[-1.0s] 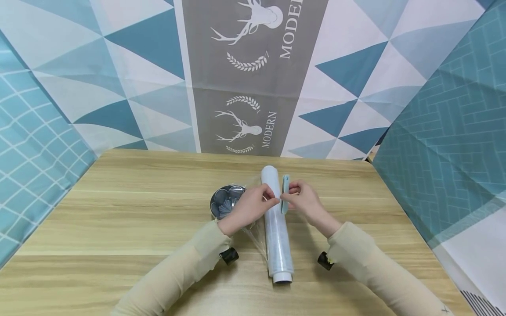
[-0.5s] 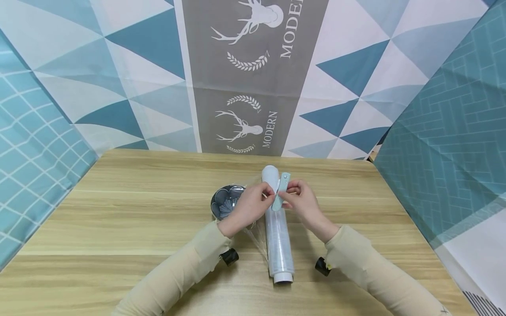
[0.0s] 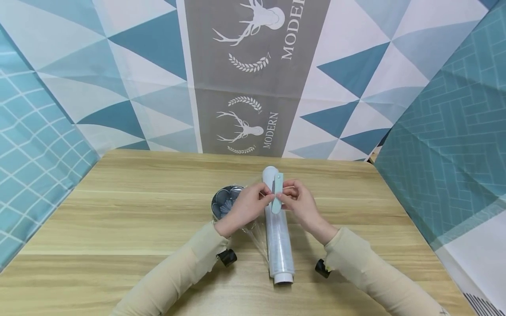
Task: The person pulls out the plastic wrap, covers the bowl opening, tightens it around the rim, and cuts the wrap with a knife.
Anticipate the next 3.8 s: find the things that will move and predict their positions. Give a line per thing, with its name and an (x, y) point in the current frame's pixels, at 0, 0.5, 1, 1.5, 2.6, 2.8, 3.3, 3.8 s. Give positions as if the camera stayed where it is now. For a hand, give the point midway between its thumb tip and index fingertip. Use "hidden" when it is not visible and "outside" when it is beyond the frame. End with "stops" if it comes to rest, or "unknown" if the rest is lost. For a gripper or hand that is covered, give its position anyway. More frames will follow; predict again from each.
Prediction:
light blue folding knife: (277, 193) (275, 192) (273, 189) (271, 188) (265, 199) (267, 199) (268, 188) (268, 183)
left hand: (268, 198) (258, 197) (248, 189) (243, 185) (244, 182) (247, 181) (248, 167) (235, 177)
right hand: (275, 191) (273, 193) (272, 192) (271, 195) (266, 205) (264, 206) (266, 196) (266, 190)

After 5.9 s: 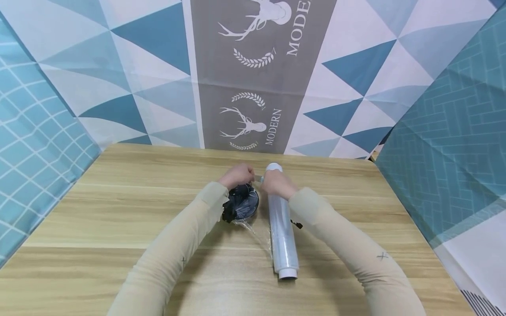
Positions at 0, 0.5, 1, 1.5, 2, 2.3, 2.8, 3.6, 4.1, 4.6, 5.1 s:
light blue folding knife: (261, 180) (266, 181) (261, 181) (266, 193) (270, 202) (271, 210) (274, 217) (281, 236) (284, 248) (285, 255) (287, 264)
left hand: (248, 181) (246, 180) (247, 181) (245, 179) (241, 178) (241, 179) (241, 180) (241, 180) stops
right hand: (260, 187) (271, 183) (266, 184) (272, 196) (275, 206) (276, 213) (278, 223) (290, 247) (288, 259) (290, 267) (293, 276)

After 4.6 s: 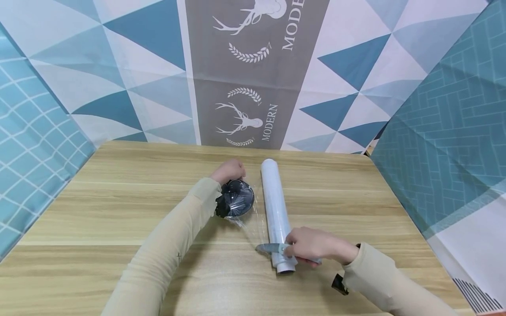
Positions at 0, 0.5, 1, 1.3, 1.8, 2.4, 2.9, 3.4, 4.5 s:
light blue folding knife: (282, 249) (284, 258) (281, 251) (280, 244) (284, 260) (286, 292) (292, 254) (305, 220) (314, 209)
right hand: (287, 261) (291, 269) (283, 261) (281, 255) (286, 272) (290, 306) (290, 268) (298, 232) (303, 222)

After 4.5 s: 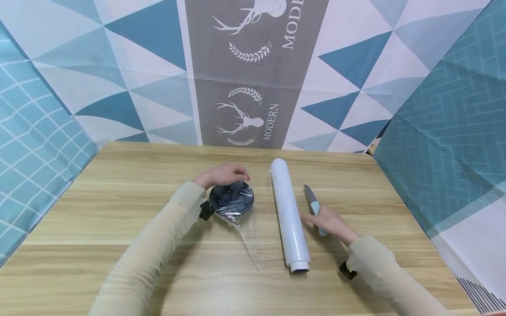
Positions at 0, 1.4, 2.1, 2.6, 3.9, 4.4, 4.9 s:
left hand: (243, 179) (241, 182) (240, 182) (240, 182) (238, 179) (236, 179) (230, 179)
right hand: (305, 221) (311, 222) (310, 221) (290, 200) (243, 180) (239, 183) (239, 186)

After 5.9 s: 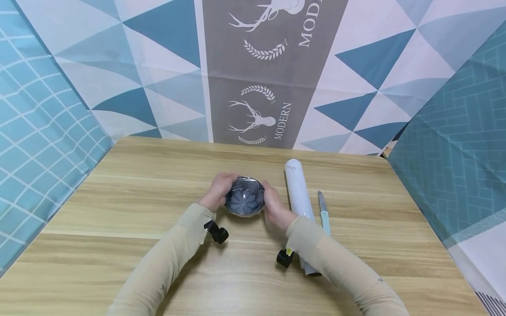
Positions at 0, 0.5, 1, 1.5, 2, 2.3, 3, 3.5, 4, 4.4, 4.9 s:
left hand: (233, 177) (229, 177) (226, 173) (227, 173) (232, 175) (231, 174) (228, 173) (230, 169) (246, 167) (263, 169) (285, 181)
right hand: (256, 185) (259, 183) (261, 184) (258, 183) (257, 183) (259, 183) (267, 173) (262, 176) (288, 177) (305, 190) (323, 213)

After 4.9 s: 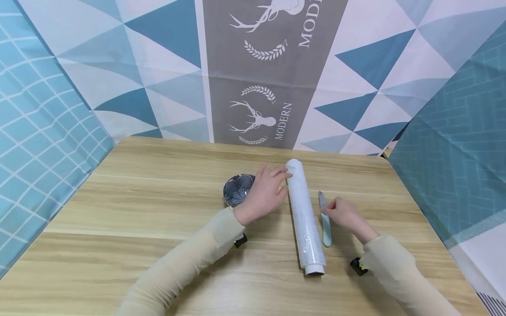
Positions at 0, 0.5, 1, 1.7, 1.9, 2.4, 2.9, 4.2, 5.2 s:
light blue folding knife: (325, 218) (326, 217) (332, 213) (330, 197) (329, 198) (322, 201) (319, 199) (315, 198) (310, 196)
left hand: (285, 181) (295, 191) (301, 193) (306, 186) (304, 187) (295, 196) (295, 192) (286, 181) (293, 189)
right hand: (323, 213) (322, 225) (328, 217) (324, 202) (323, 203) (320, 205) (319, 202) (312, 190) (311, 187)

